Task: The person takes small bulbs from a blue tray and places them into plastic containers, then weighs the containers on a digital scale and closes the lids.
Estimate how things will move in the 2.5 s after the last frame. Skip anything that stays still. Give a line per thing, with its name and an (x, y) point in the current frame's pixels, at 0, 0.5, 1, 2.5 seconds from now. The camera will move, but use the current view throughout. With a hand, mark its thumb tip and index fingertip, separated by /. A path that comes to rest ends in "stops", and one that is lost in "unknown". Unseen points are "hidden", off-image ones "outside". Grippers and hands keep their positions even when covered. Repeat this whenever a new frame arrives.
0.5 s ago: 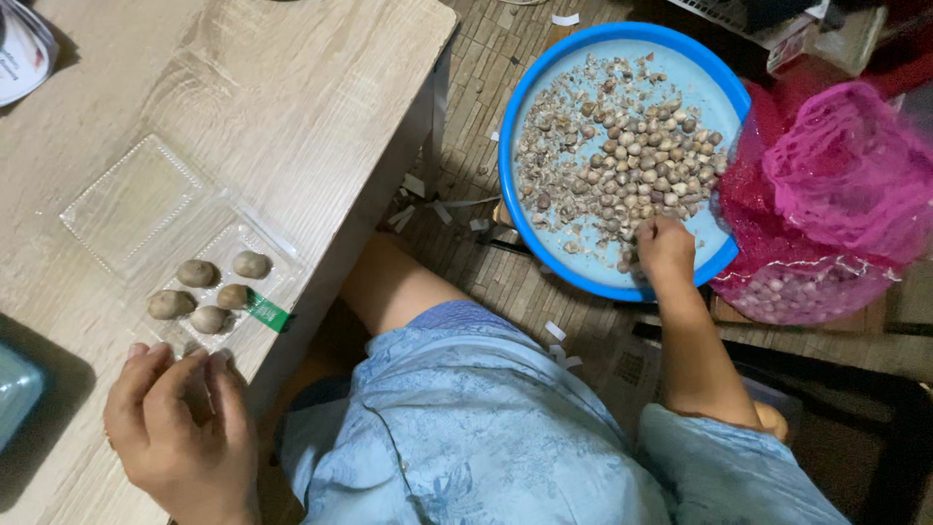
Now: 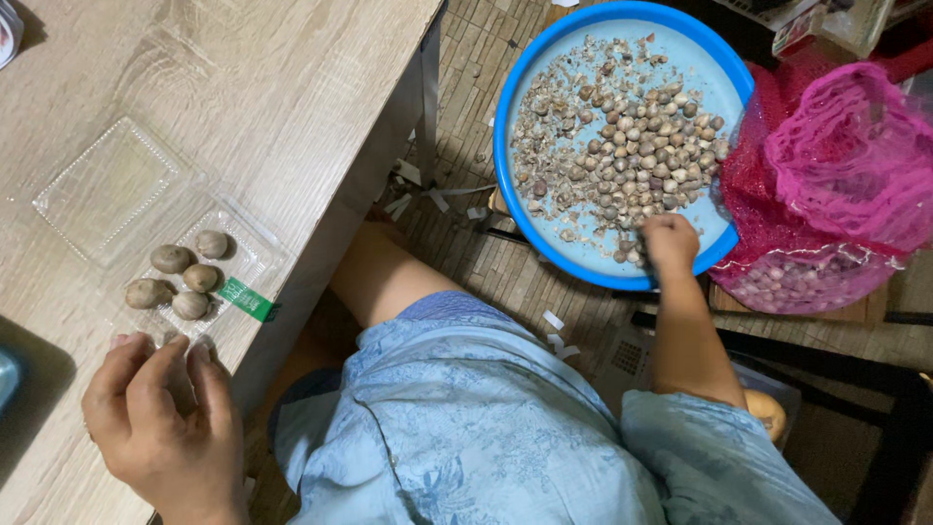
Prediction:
right hand: (647, 223)/(649, 221) (632, 261)/(645, 255) (645, 234)/(650, 234) (637, 265)/(640, 252)

